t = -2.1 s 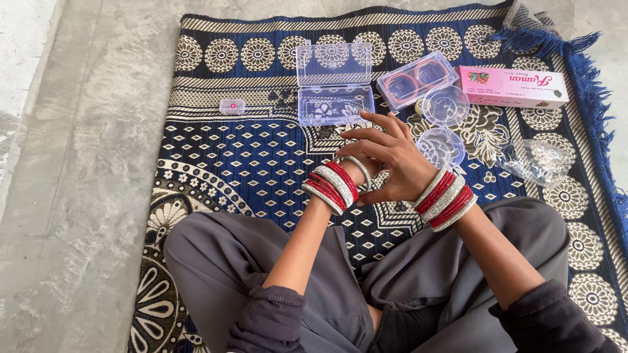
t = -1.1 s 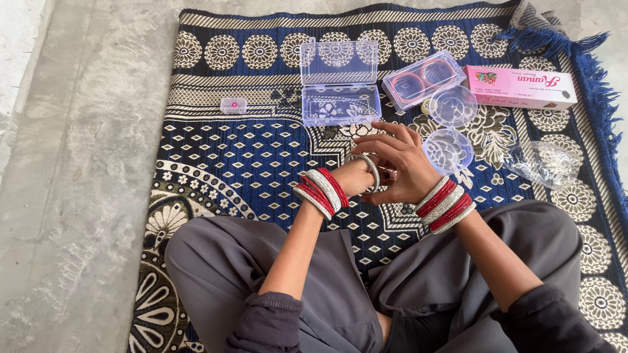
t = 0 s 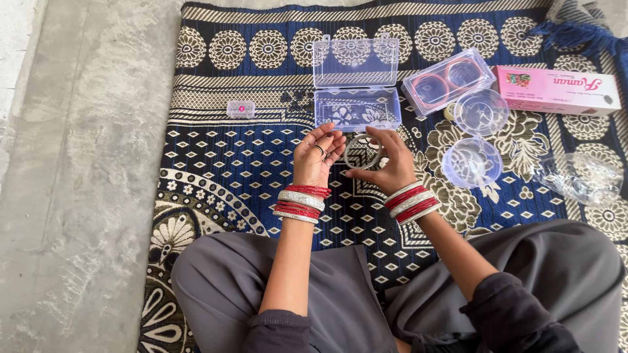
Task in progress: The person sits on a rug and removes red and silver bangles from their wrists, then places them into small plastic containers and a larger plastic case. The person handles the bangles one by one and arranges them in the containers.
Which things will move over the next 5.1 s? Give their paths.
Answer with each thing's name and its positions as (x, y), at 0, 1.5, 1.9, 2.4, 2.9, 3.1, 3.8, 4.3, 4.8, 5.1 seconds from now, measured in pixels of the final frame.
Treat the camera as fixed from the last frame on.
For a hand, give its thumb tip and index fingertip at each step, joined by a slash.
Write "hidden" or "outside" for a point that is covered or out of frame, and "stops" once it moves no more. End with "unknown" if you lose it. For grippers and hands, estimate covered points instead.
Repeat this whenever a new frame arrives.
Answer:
thin silver bangle: (362, 152) (340, 154) (349, 160) stops
bunch of red bangles: hidden hidden hidden (372, 219) (376, 226) (375, 226) (393, 210) (394, 212) (408, 193) (404, 181)
wide silver bangle: hidden hidden hidden hidden hidden hidden (347, 196) (334, 200) (315, 218) (333, 213)
left hand: (329, 136)/(332, 127) (332, 139)/(335, 131) (370, 159)/(371, 156) (394, 182)/(406, 161) (389, 188)/(396, 168) (387, 190)/(392, 174) (394, 200)/(397, 202) (390, 212)/(394, 213) (391, 187)/(401, 181) (387, 178)/(388, 169)
right hand: (349, 176)/(370, 128) (381, 151)/(388, 128) (365, 227)/(342, 175) (373, 251)/(347, 196) (375, 258)/(352, 203) (377, 259)/(353, 202) (389, 242)/(371, 186) (389, 243)/(376, 185) (396, 223)/(397, 167) (394, 213)/(402, 156)

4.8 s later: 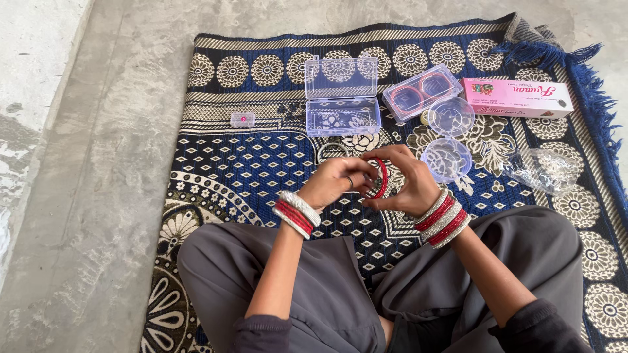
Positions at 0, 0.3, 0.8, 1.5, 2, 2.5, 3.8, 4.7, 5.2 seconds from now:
bunch of red bangles: (377, 178) (376, 173) (373, 168) (370, 163) (371, 159) hidden hidden hidden (381, 163)
wide silver bangle: (300, 207) (318, 205) (339, 192) (347, 181) (341, 179) (323, 188) (336, 177) (337, 159) (333, 163)
bunch of red bangles: hidden hidden hidden hidden hidden hidden (308, 193) (291, 195) (298, 198)
thin silver bangle: hidden hidden hidden hidden hidden hidden (303, 200) (288, 202) (296, 204)
left hand: (365, 177)/(374, 173) (363, 172)/(365, 165) (361, 164)/(361, 163) (356, 158)/(356, 157) (363, 151)/(363, 148) (356, 166)/(360, 168) (357, 183)/(361, 177) (326, 160)/(325, 153) (323, 164)/(319, 156)
right hand: (368, 205)/(366, 156) (367, 198)/(372, 149) (384, 162)/(390, 155) (383, 158)/(387, 154) (385, 147)/(389, 145) (351, 198)/(328, 156) (336, 207)/(326, 152) (332, 182)/(343, 138) (328, 186)/(342, 146)

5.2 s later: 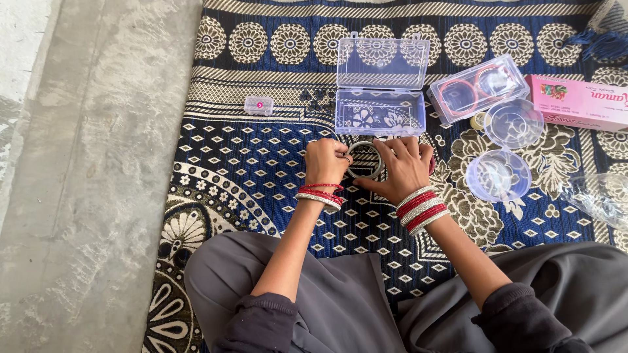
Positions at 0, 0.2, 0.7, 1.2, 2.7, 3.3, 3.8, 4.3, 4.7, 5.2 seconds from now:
bunch of red bangles: (321, 193) (322, 192) (319, 192) (336, 200) (425, 243) (430, 232) (439, 214) (434, 192) (424, 188) (417, 165)
thin silver bangle: (318, 200) (318, 200) (316, 201) (331, 209) (368, 222) (355, 229) (353, 234) (356, 234) (344, 233) (340, 234)
left hand: (351, 156)/(347, 147) (351, 156)/(347, 148) (350, 157)/(344, 146) (389, 167)/(389, 161) (416, 215)/(424, 210) (422, 239)/(436, 236) (420, 218)/(427, 213) (434, 197)/(438, 191) (422, 189)/(426, 181) (393, 173)/(396, 158)
right hand: (356, 185)/(376, 140) (356, 184)/(376, 140) (356, 187)/(377, 137) (386, 212)/(384, 162) (413, 270)/(402, 213) (415, 256)/(407, 204) (421, 236)/(428, 187) (417, 223)/(428, 165) (419, 212)/(426, 162) (410, 184)/(421, 145)

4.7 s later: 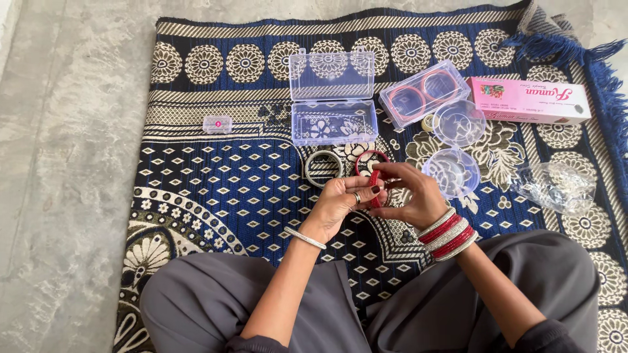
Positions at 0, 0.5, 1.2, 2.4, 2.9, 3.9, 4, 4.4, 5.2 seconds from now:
bunch of red bangles: (375, 189) (371, 167) (366, 165) (372, 165) stops
thin silver bangle: (305, 238) (303, 240) (302, 238) (346, 247) (371, 244) (346, 200) (341, 191) (324, 164) (320, 165)
left hand: (375, 190)/(380, 182) (349, 176)/(351, 162) (349, 177)/(351, 165) (371, 203)/(383, 196) (373, 229)/(380, 228) (368, 218)/(345, 176) (361, 208)/(338, 167) (339, 179)/(314, 147) (339, 184)/(304, 153)
right hand: (374, 212)/(377, 164) (367, 186)/(374, 148) (360, 190)/(372, 145) (350, 269)/(327, 227) (367, 262)/(355, 216) (358, 228)/(359, 184) (355, 224)/(361, 180) (359, 214)/(369, 179) (356, 212)/(366, 179)

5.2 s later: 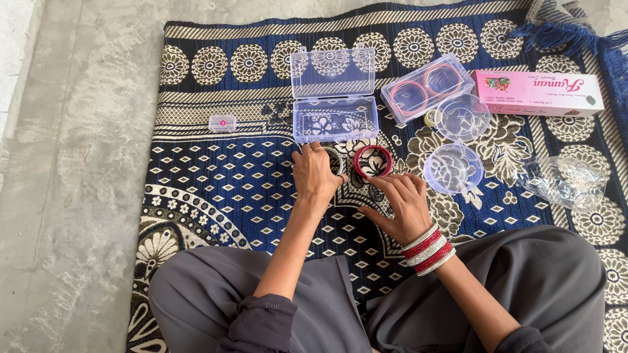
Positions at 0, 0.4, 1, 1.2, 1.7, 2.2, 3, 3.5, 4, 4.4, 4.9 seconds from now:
wide silver bangle: (327, 163) (288, 159) (271, 170) stops
thin silver bangle: (327, 162) (288, 159) (270, 169) stops
thin silver bangle: hidden hidden hidden hidden hidden (425, 230) (408, 229) (400, 222) (391, 219) (388, 220) (354, 188)
bunch of red bangles: hidden hidden hidden hidden hidden hidden (428, 232) (428, 230) (426, 229) (430, 230) (442, 229)
left hand: (346, 181)/(310, 150) (310, 176)/(272, 152) (293, 186)/(260, 161) (293, 186)/(263, 160) (323, 193)/(300, 138) (396, 251)/(428, 197) (399, 256)/(429, 205) (391, 250)/(417, 198) (383, 247)/(405, 196) (381, 249)/(401, 200) (357, 216)/(363, 167)
right hand: (361, 209)/(371, 176) (348, 208)/(356, 177) (317, 209)/(321, 179) (315, 209)/(318, 180) (337, 198)/(342, 172) (385, 192)/(369, 185) (377, 211)/(360, 192) (374, 205)/(358, 195) (369, 213)/(355, 190) (370, 219)/(357, 205) (378, 207)/(356, 190)

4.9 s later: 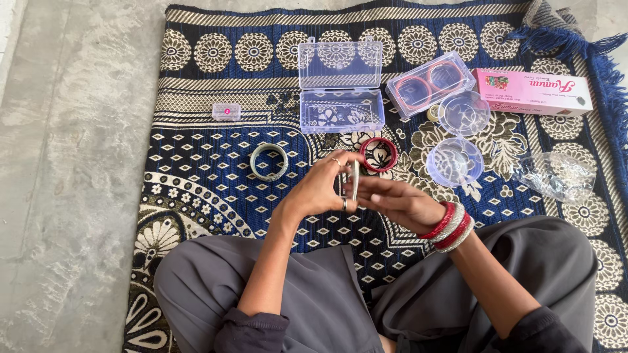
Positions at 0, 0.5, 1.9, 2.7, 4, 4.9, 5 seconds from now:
thin silver bangle: (354, 181) (329, 160) stops
bunch of red bangles: (440, 222) (436, 226) (405, 212) (387, 211) (369, 169) (378, 155) (377, 154)
left hand: (356, 209)/(363, 160) (336, 180)/(323, 141) (395, 240)/(421, 188) (386, 241)/(398, 192) (373, 191)/(369, 148) (361, 160)/(352, 147) (360, 158)/(354, 147)
right hand: (377, 200)/(354, 184) (377, 192)/(360, 177) (349, 202)/(327, 181) (367, 212)/(361, 213) (389, 167)/(385, 166) (394, 151)/(397, 153) (392, 150)/(396, 151)

